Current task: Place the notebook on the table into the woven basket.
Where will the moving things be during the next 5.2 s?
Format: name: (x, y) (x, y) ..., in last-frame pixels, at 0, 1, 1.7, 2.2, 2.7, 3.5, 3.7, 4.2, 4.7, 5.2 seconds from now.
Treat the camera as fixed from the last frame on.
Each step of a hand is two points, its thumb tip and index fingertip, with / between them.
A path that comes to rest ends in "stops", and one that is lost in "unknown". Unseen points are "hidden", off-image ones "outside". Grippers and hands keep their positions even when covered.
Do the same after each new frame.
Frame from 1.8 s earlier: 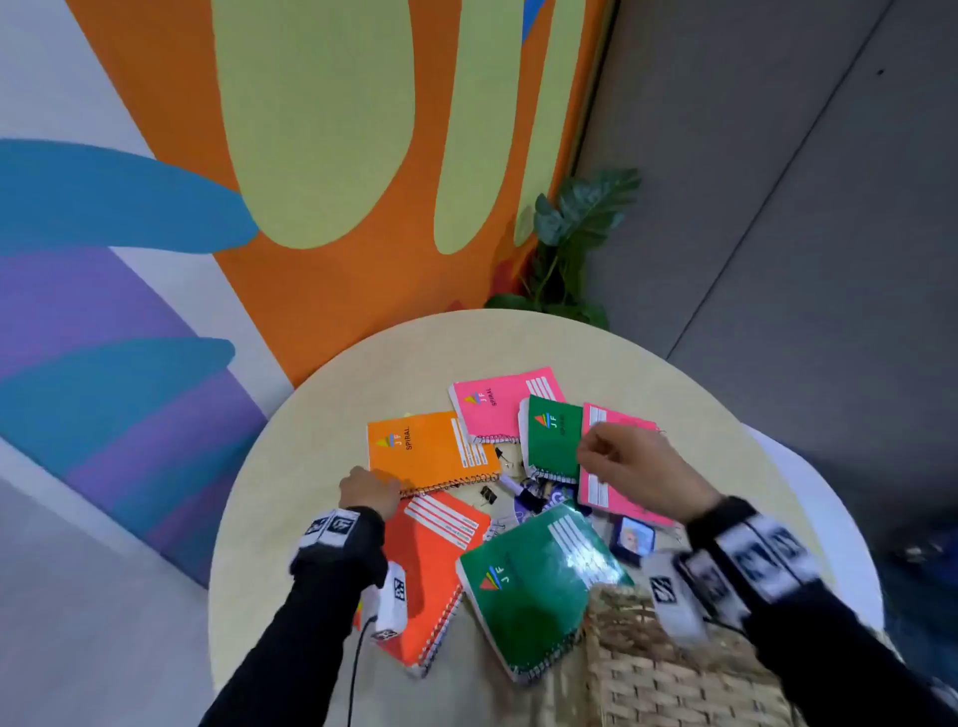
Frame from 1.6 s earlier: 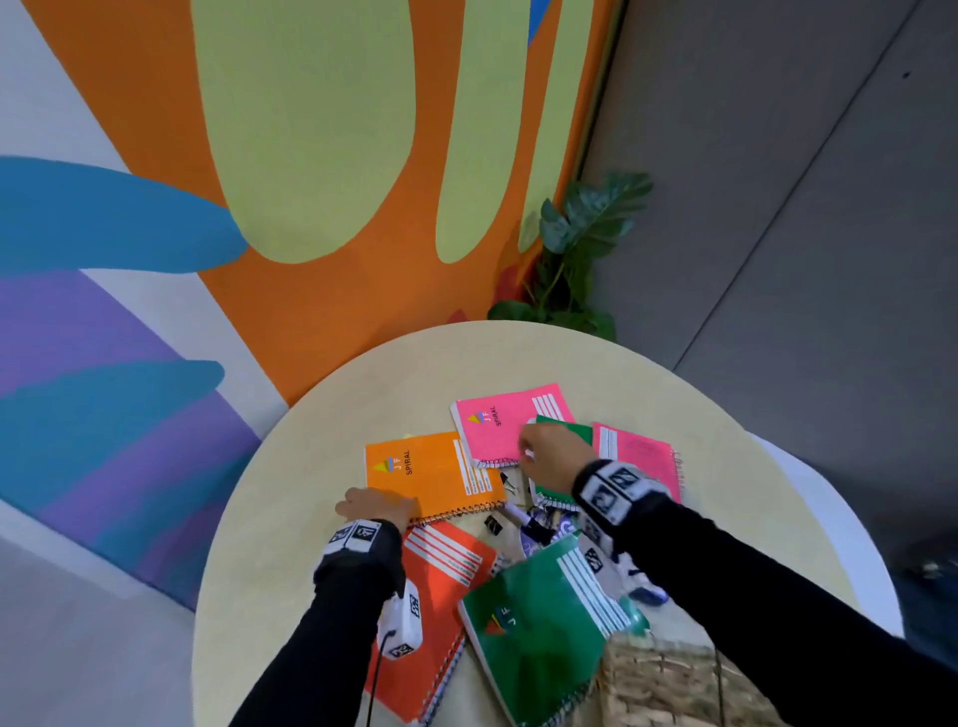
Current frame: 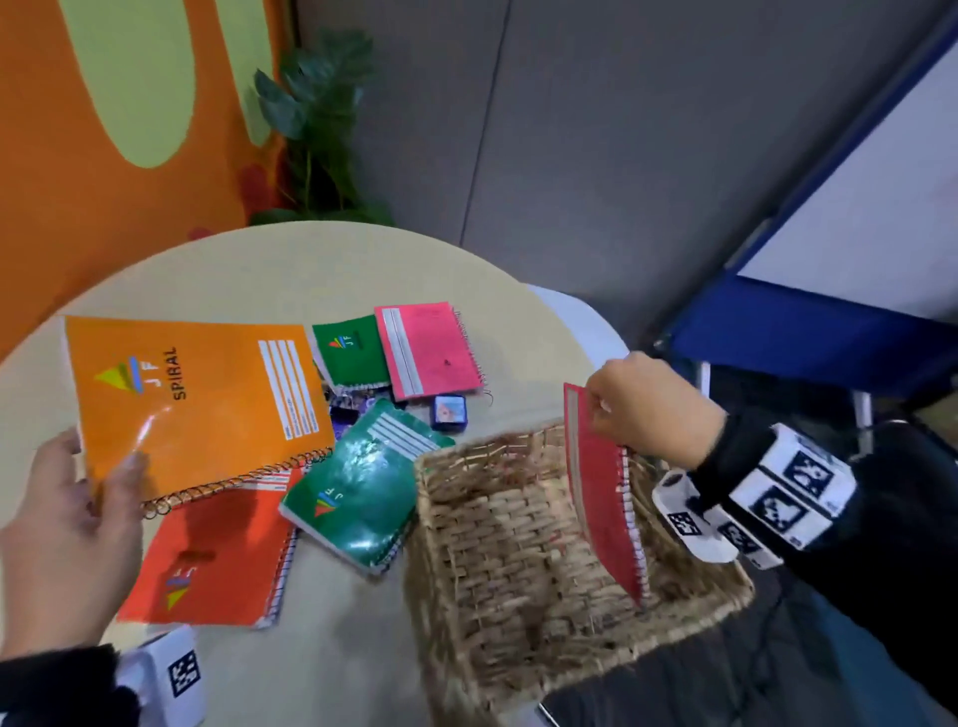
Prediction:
pink spiral notebook: (603, 495) (590, 555) (631, 585) (631, 585) (631, 585) (631, 585) (631, 585) (631, 585) hidden hidden
orange spiral notebook: (202, 402) (439, 404) (600, 417) (598, 549) (550, 569) stops
green spiral notebook: (364, 483) (364, 483) (364, 483) (364, 483) (364, 483) (361, 503) (355, 503) (359, 361) (593, 524) (635, 576)
red-orange spiral notebook: (214, 552) (214, 552) (214, 552) (214, 552) (218, 537) (196, 521) (202, 525) (219, 533) (209, 507) (324, 452)
left hand: (131, 467)/(115, 464) (374, 428)/(388, 410) (499, 369)/(514, 330) (259, 522)/(228, 521) (260, 553)/(150, 545) (219, 547)/(154, 557) (221, 550)/(171, 560) (214, 554)/(182, 571) (171, 506)/(162, 518) (241, 444)/(242, 457)
right hand: (597, 402)/(601, 411) (541, 448)/(552, 468) (649, 420)/(636, 403) (626, 539)/(645, 533) (422, 423)/(426, 405) (365, 454)/(316, 460) (361, 458)/(352, 445) (399, 328)/(382, 319) (609, 501)/(607, 488) (635, 512)/(644, 491)

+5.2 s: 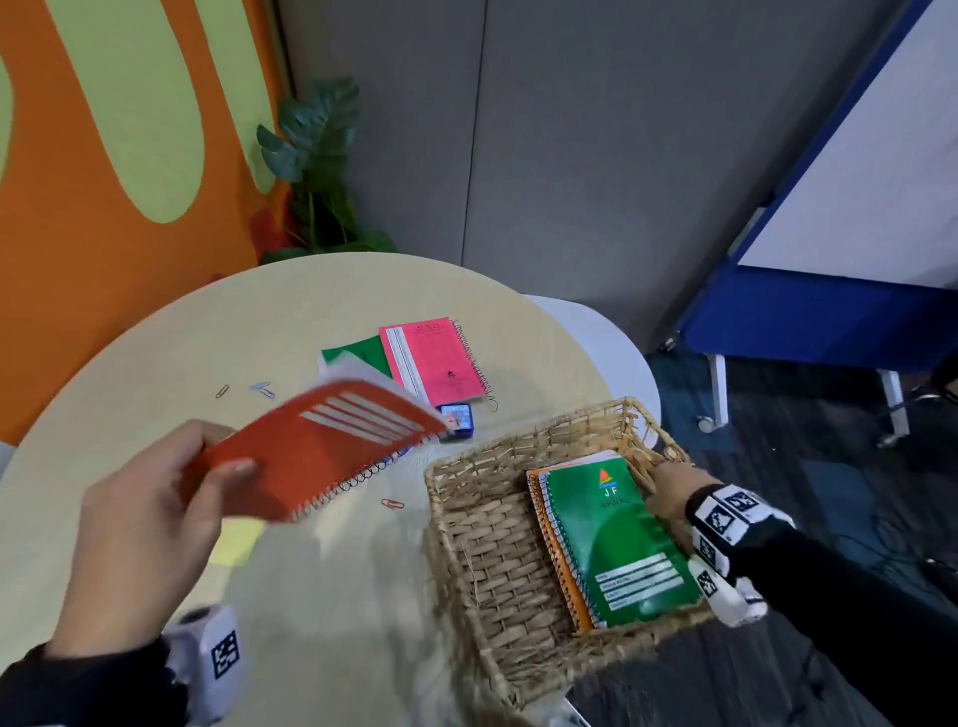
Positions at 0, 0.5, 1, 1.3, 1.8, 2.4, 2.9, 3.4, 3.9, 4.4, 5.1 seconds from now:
red-orange spiral notebook: (322, 445) (505, 496) (620, 429) (607, 502) (586, 492) stops
pink spiral notebook with striped back: (433, 361) (433, 361) (433, 361) (433, 361) (433, 361) (421, 355) (439, 285) (606, 399) (609, 513) (550, 531) (550, 531)
green spiral notebook: (355, 354) (355, 354) (355, 354) (355, 354) (355, 354) (355, 354) (371, 348) (396, 271) (481, 422) (535, 490) (623, 532)
left hand: (252, 448)/(253, 459) (469, 486)/(483, 491) (371, 509)/(365, 476) (282, 531)/(267, 503) (281, 459)/(265, 452) (369, 411)/(360, 374) (352, 379)/(359, 378) (340, 296)/(346, 289) (373, 418)/(414, 398) (417, 423)/(455, 397) (289, 573)/(289, 551)
right hand: (643, 500)/(651, 480) (544, 437)/(531, 468) (641, 452)/(624, 437) (594, 519)/(580, 502) (531, 458)/(548, 470) (428, 378)/(470, 344) (461, 274)/(457, 280) (631, 450)/(615, 410) (554, 464)/(577, 512) (567, 450)/(542, 413) (641, 511)/(648, 510)

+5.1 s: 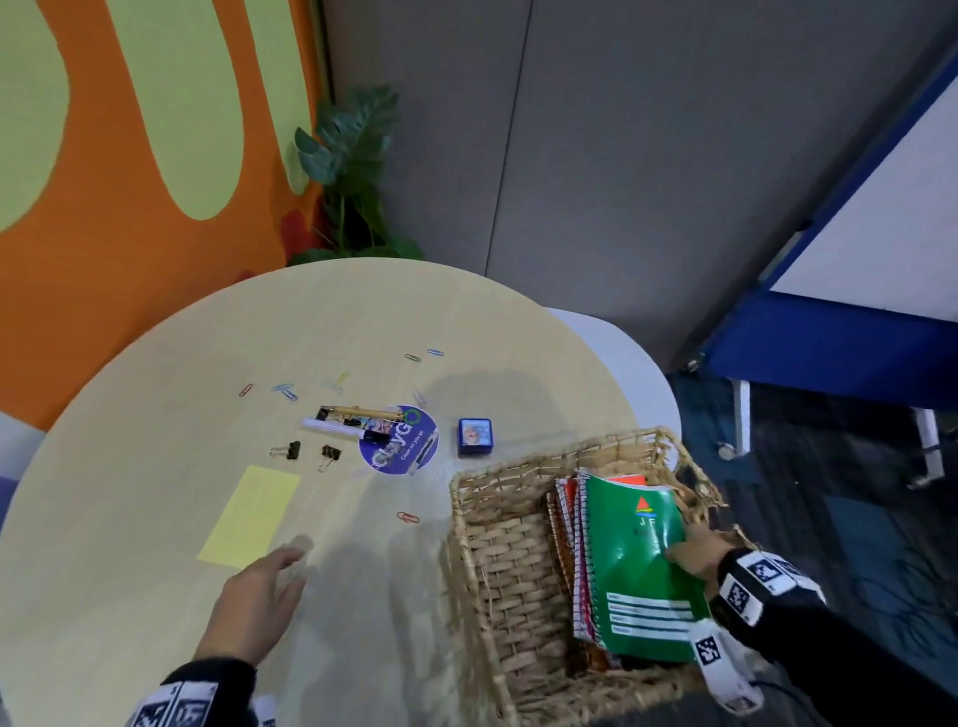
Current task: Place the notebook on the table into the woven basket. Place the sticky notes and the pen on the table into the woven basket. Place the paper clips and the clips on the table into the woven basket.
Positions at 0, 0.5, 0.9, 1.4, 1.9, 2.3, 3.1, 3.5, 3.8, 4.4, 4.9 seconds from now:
green spiral notebook: (642, 567) (625, 550) stops
yellow sticky note pad: (250, 516) (250, 516) (261, 501) (258, 511) (409, 488) (507, 538) (510, 561) (512, 571) stops
white marker with black cap: (344, 430) (344, 430) (344, 430) (325, 424) (454, 380) (559, 530) (544, 582) (550, 569) stops
slim gold pen: (364, 412) (364, 412) (364, 412) (364, 412) (364, 412) (364, 412) (364, 412) (364, 412) (364, 412) (351, 392) (507, 451)
black binder clip: (331, 454) (331, 454) (331, 454) (331, 454) (331, 454) (331, 454) (331, 454) (331, 454) (331, 454) (334, 450) (375, 413)
left hand: (301, 583)/(302, 560) (254, 517)/(215, 504) (272, 511)/(212, 491) (247, 509)/(235, 508) (385, 470)/(374, 502) (499, 505)/(502, 487) (499, 543)/(492, 541) (477, 506)/(474, 501) (360, 464)/(363, 454) (321, 442)/(334, 429) (363, 411)/(368, 410)
right hand: (663, 546)/(669, 544) (623, 480)/(642, 457) (412, 394)/(414, 385) (359, 436)/(315, 421) (468, 367)/(467, 376) (541, 475)/(557, 494) (518, 547)/(532, 526) (491, 422)/(502, 429) (389, 383)/(390, 393) (366, 400)/(376, 393) (511, 477)/(527, 481)

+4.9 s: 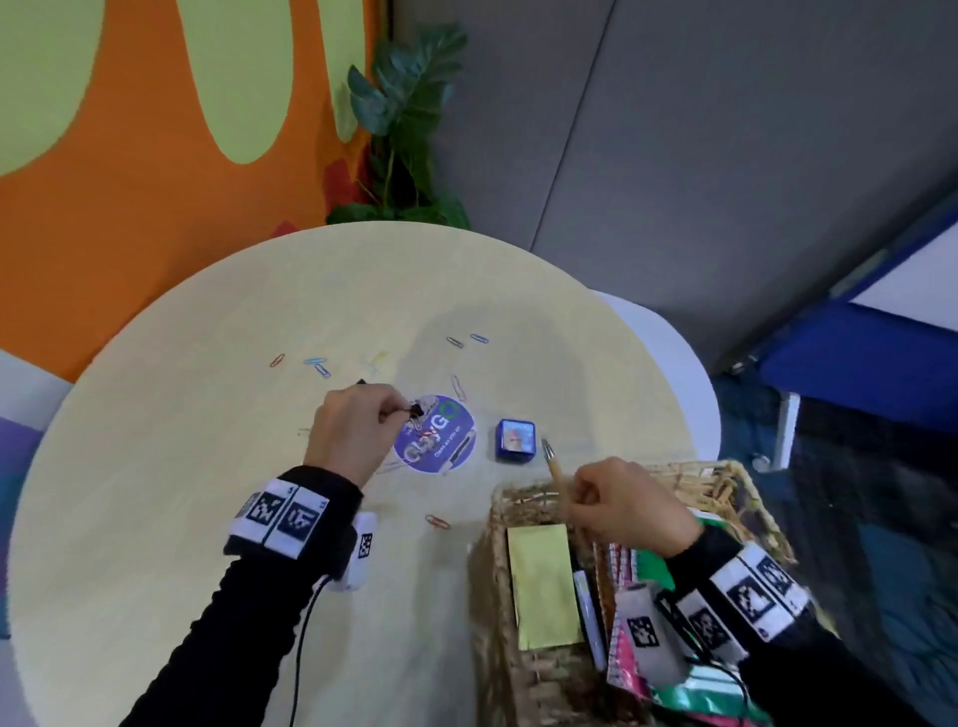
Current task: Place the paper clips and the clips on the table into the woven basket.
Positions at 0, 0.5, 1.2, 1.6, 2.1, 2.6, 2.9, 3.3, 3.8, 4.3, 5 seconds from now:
slim gold pen: (557, 472) (564, 562) (565, 597) stops
black binder clip: (415, 411) (555, 555) (528, 589) stops
black binder clip: (321, 434) (321, 434) (321, 434) (321, 434) (321, 434) (327, 421) (330, 412) (472, 477) hidden hidden hidden
pale pink paper clip: (389, 468) (389, 468) (389, 468) (389, 468) (384, 453) (378, 437) (482, 441) hidden hidden hidden hidden
left hand: (405, 412)/(410, 411) (551, 541)/(549, 552) (560, 550)/(553, 540) (352, 481)/(355, 465) (308, 452)/(302, 436) (321, 426)/(319, 417) (334, 421)/(332, 413) (473, 494)/(484, 478) (568, 571)/(565, 579) (570, 564)/(559, 577) (286, 432)/(289, 420)
right hand: (564, 509)/(581, 516) (578, 591)/(584, 582) (628, 549)/(642, 565) (465, 390)/(458, 396) (390, 455)/(391, 449) (392, 437)/(397, 430) (499, 442)/(488, 439) (534, 558)/(538, 554) (617, 539)/(620, 544) (636, 542)/(635, 549) (354, 377)/(355, 368)

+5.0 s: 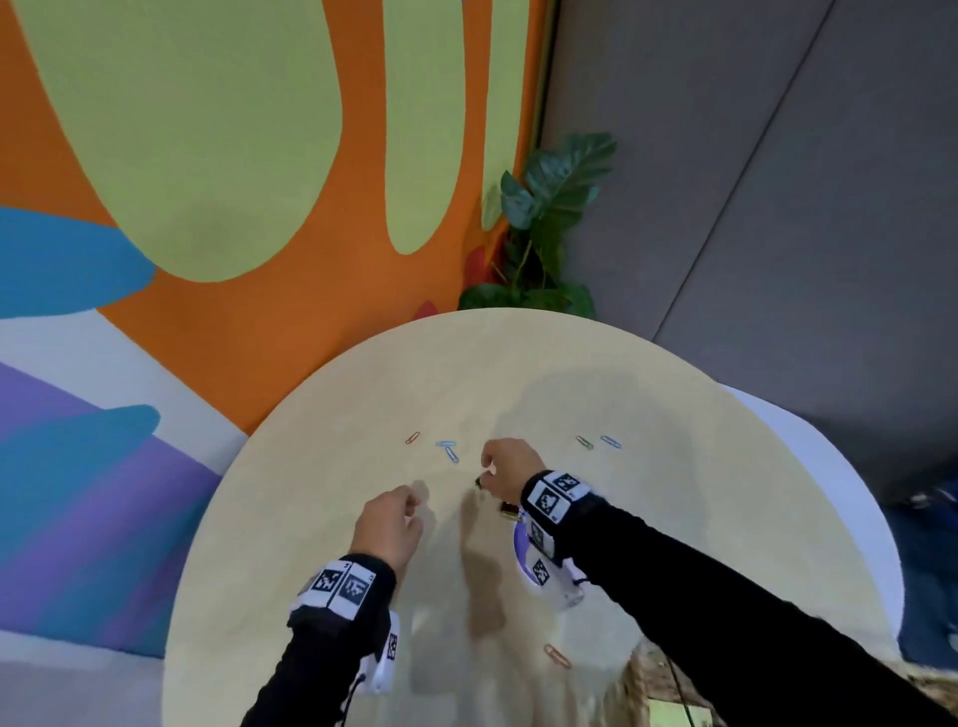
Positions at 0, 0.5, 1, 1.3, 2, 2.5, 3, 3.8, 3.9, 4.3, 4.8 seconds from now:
black binder clip: (481, 481) (466, 467) (690, 546) outside hidden hidden hidden hidden hidden hidden hidden
light blue paper clip: (446, 444) (446, 444) (446, 444) (446, 444) (446, 444) (446, 444) (446, 444) (446, 444) (446, 444) (443, 434) (547, 466)
pale silver paper clip: (497, 458) (497, 458) (497, 458) (497, 458) hidden hidden hidden hidden hidden (549, 450) hidden
left hand: (416, 519)/(419, 505) (415, 428)/(404, 424) (414, 437)/(404, 448) (425, 416)/(416, 423) outside outside (511, 497)/(513, 489) (435, 438)/(438, 434) (439, 441)/(442, 437) (437, 432)/(440, 437) (553, 469)/(562, 473)
right hand: (486, 472)/(486, 461) (465, 470)/(462, 464) (686, 553)/(684, 538) outside outside outside (658, 509)/(655, 514) (495, 451)/(496, 455) (495, 455)/(497, 458) (549, 451)/(554, 452) outside

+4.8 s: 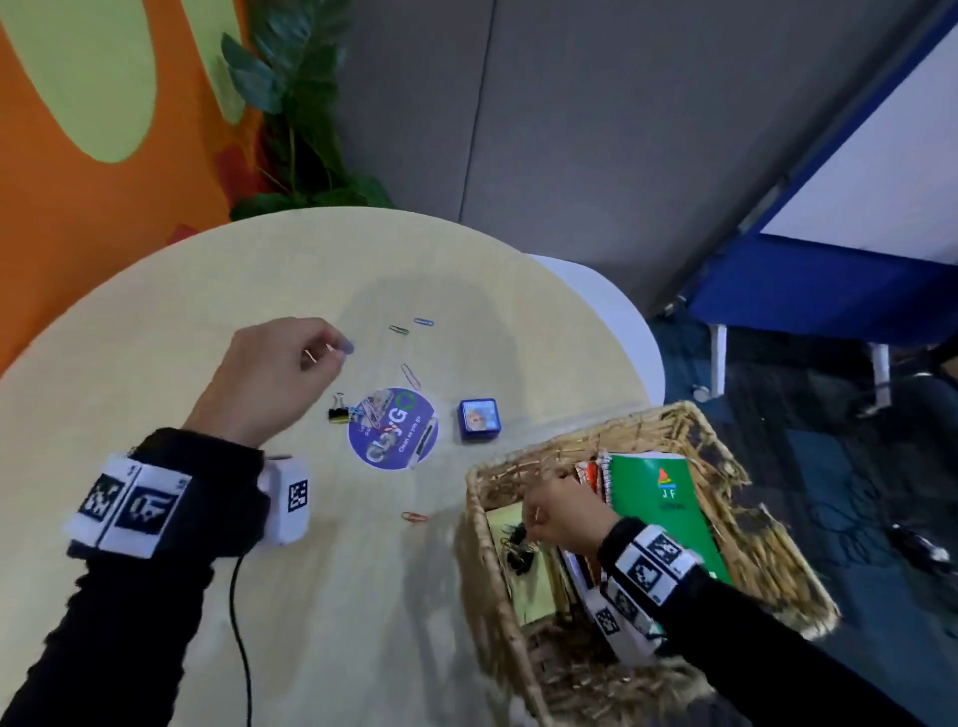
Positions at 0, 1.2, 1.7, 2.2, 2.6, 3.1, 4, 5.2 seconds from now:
blue paper clip: (259, 385) (259, 385) (259, 385) (259, 385) (257, 384) (316, 363) hidden hidden
yellow paper clip: (321, 357) (321, 357) (326, 348) (333, 337) (339, 328) hidden hidden hidden
left hand: (340, 351)/(352, 352) (498, 463)/(503, 449) (256, 432)/(260, 420) (247, 382)/(257, 369) (255, 387)/(258, 383) (320, 370)/(311, 369) (524, 518)/(525, 522) (411, 527)/(409, 505)
right hand: (529, 522)/(525, 527) (569, 475)/(573, 484) (325, 351)/(321, 347) (330, 351)/(331, 349) (353, 329)/(351, 329) (524, 503)/(518, 507) (602, 523)/(599, 520) (493, 441)/(491, 428)

